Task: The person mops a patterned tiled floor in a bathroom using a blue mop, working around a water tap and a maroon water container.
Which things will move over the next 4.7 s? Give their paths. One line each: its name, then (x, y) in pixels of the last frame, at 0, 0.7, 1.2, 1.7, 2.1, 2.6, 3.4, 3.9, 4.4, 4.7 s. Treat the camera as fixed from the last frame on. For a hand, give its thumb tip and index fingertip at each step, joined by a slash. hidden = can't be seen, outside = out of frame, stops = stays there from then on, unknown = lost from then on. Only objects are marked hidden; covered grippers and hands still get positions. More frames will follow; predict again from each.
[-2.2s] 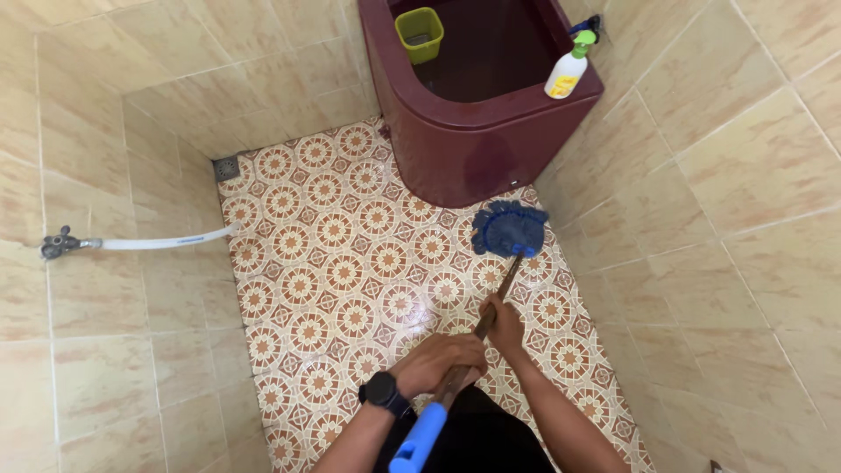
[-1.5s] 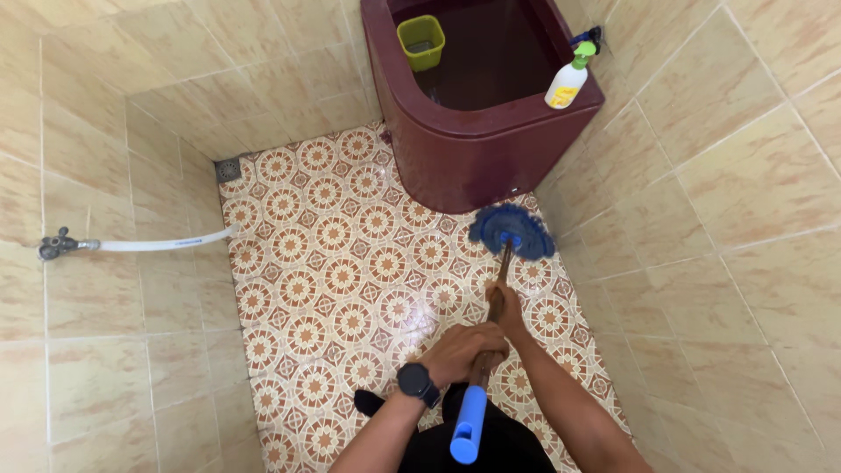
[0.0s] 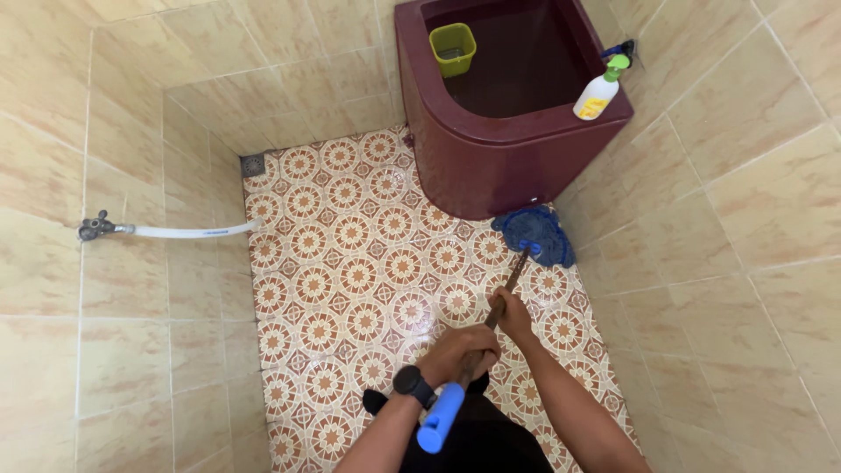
blue mop with brown handle: (505, 297) (513, 313) (508, 312) (512, 324) (537, 327) (528, 342) (491, 325) (494, 319) (470, 316) (487, 315)
left hand: (494, 356)/(499, 355) (508, 367)/(513, 364) (493, 381)/(497, 378) (503, 365)/(506, 366) (522, 398)/(524, 394) (529, 390)/(532, 383) (481, 361)/(489, 364) (478, 376)/(478, 386) (458, 336)/(462, 342) (475, 364)/(480, 367)
right hand: (491, 302)/(493, 297) (493, 325)/(503, 314) (496, 319)/(496, 316) (490, 333)/(499, 318) (521, 326)/(519, 332) (514, 338)/(514, 334) (474, 326)/(483, 319) (476, 319)/(480, 321) (456, 320)/(467, 313) (472, 308)/(475, 308)

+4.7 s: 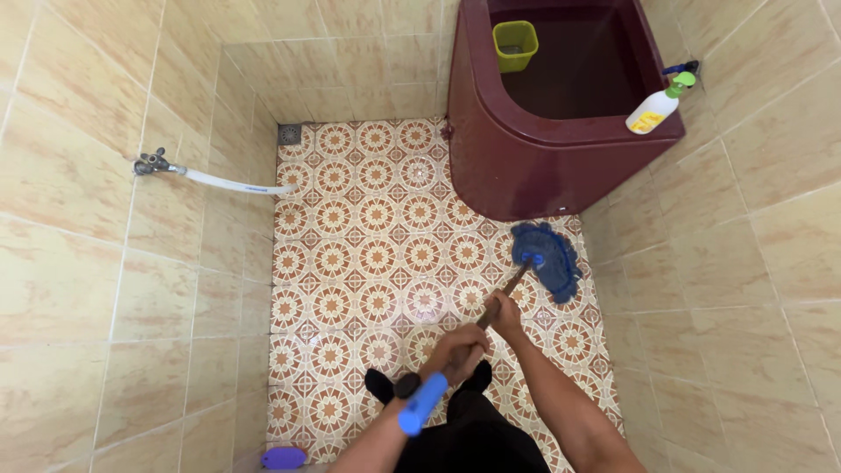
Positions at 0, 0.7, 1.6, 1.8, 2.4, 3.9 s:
blue mop with brown handle: (498, 302) (465, 298) (430, 308) (433, 316) (407, 312) (355, 306)
left hand: (482, 345)/(487, 349) (454, 321)/(462, 325) (415, 332)/(421, 334) (415, 367)/(422, 372) (389, 329)/(396, 329) (330, 331)/(336, 330)
right hand: (483, 296)/(486, 296) (452, 303)/(461, 291) (424, 302)/(428, 301) (423, 315)/(425, 311) (405, 315)/(407, 310) (360, 307)/(360, 298)

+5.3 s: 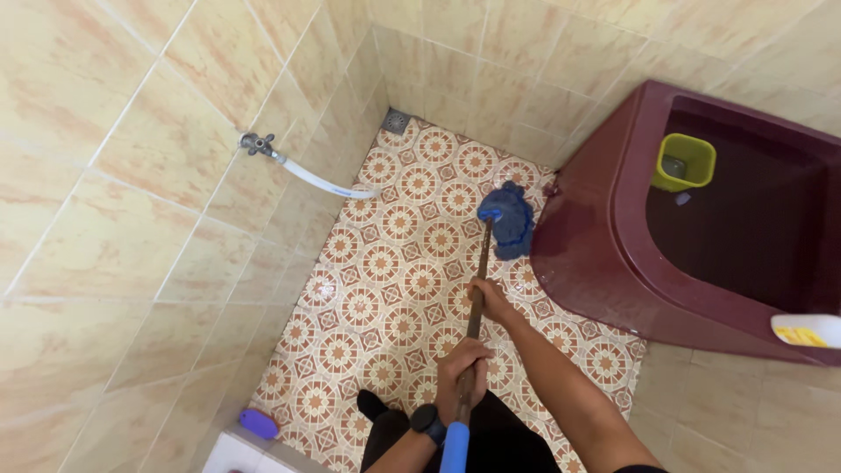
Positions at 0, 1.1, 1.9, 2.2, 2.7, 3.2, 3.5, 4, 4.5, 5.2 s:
blue mop with brown handle: (478, 293) (466, 271) (484, 243) (446, 271) (438, 287) (481, 257) (485, 244) (447, 271) (438, 286) (464, 258)
left hand: (479, 353)/(488, 352) (464, 300)/(472, 297) (481, 273)/(488, 272) (436, 287)/(445, 286) (433, 306)/(442, 305) (487, 297)/(492, 294) (494, 287)/(498, 284) (446, 293)/(455, 296) (441, 303)/(448, 299) (474, 295)/(480, 288)
right hand: (465, 296)/(465, 286) (456, 284)/(459, 273) (466, 245)/(469, 240) (440, 284)/(446, 277) (432, 290)/(437, 283) (464, 256)/(471, 255) (470, 256)/(470, 235) (439, 278)/(444, 271) (434, 288)/(433, 292) (452, 260)/(455, 236)

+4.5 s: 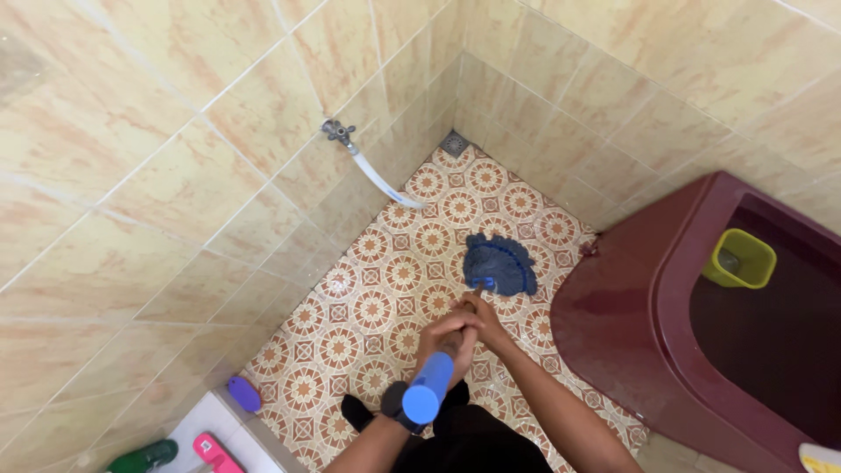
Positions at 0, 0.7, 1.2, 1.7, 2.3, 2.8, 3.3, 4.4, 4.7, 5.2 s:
blue mop with brown handle: (468, 309) (498, 288) (492, 297) (453, 318) (469, 304) (492, 286) (454, 304) (428, 312) (454, 277) (446, 274)
left hand: (474, 328)/(482, 326) (507, 329)/(514, 324) (504, 341)/(509, 336) (457, 350)/(465, 350) (473, 356)/(482, 352) (501, 333)/(505, 325) (452, 341)/(460, 342) (412, 363)/(419, 362) (448, 321)/(454, 320) (442, 307)/(450, 308)
right hand: (458, 308)/(456, 311) (482, 286)/(490, 263) (470, 292)/(482, 292) (448, 311)/(444, 315) (460, 307)/(464, 300) (474, 281)/(482, 272) (440, 302)/(451, 300) (422, 302)/(428, 306) (450, 274)/(451, 271) (433, 274)/(444, 272)

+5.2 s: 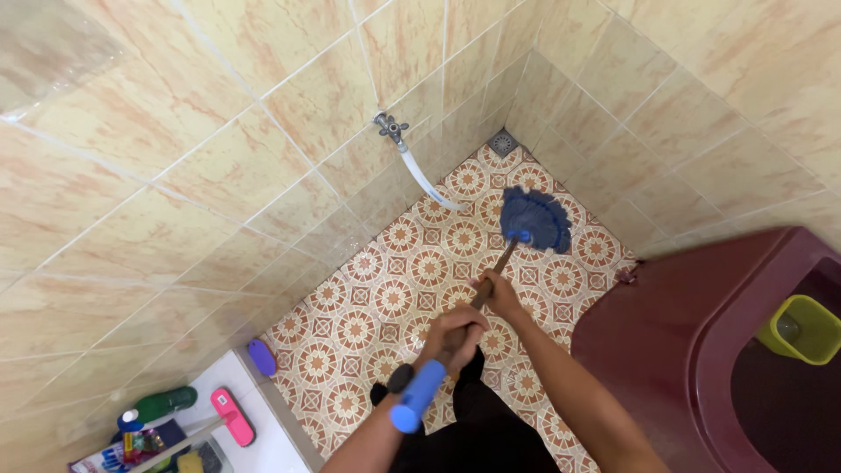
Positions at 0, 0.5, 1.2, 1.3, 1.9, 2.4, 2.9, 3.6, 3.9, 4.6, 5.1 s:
blue mop with brown handle: (485, 289) (465, 306) (505, 274) (510, 280) (463, 304) (476, 301) (485, 277) (467, 291) (464, 291) (474, 289) (460, 300)
left hand: (482, 326)/(491, 328) (454, 329)/(462, 335) (502, 321)/(510, 319) (505, 330)/(514, 329) (450, 326)/(459, 336) (472, 346)/(482, 343) (482, 323)/(490, 326) (463, 313)/(470, 319) (462, 315)/(472, 318) (472, 342)/(481, 342) (460, 339)/(466, 335)
right hand: (469, 284)/(480, 284) (451, 315)/(460, 300) (493, 267)/(496, 263) (488, 268)/(493, 264) (452, 312)/(463, 303) (463, 301)/(471, 299) (470, 275)/(479, 269) (459, 297)/(462, 289) (458, 289)/(459, 284) (460, 286)/(467, 282) (454, 293)/(455, 298)

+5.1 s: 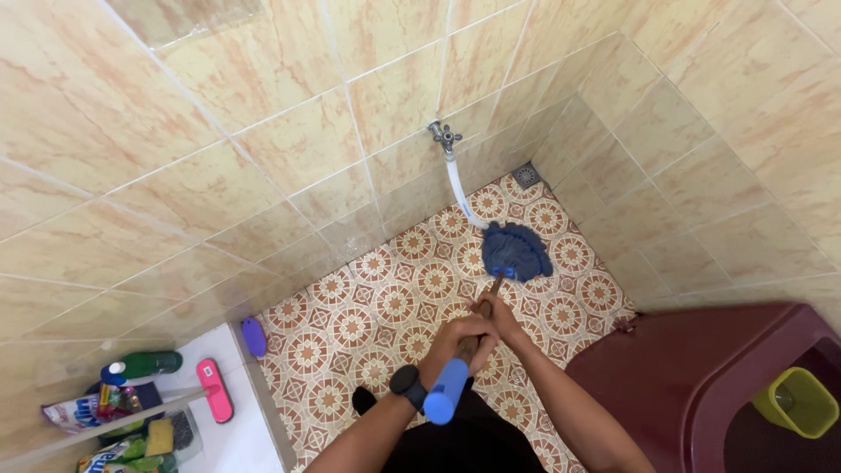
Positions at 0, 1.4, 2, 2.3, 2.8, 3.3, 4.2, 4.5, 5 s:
blue mop with brown handle: (485, 309) (482, 301) (459, 309) (459, 307) (465, 311) (443, 310) (447, 313) (434, 313) (414, 313)
left hand: (492, 343)/(499, 341) (485, 345)/(491, 343) (461, 324)/(467, 325) (459, 343)/(467, 341) (465, 369)/(473, 366) (442, 335)/(450, 341) (442, 371)/(447, 367) (428, 358)/(433, 356) (408, 339)/(414, 345)
right hand: (472, 303)/(473, 307) (463, 295)/(470, 294) (450, 311)/(452, 291) (448, 300)/(453, 303) (455, 291)/(456, 298) (440, 305)/(437, 310) (433, 307)/(445, 304) (421, 306)/(430, 306) (410, 301)/(406, 304)

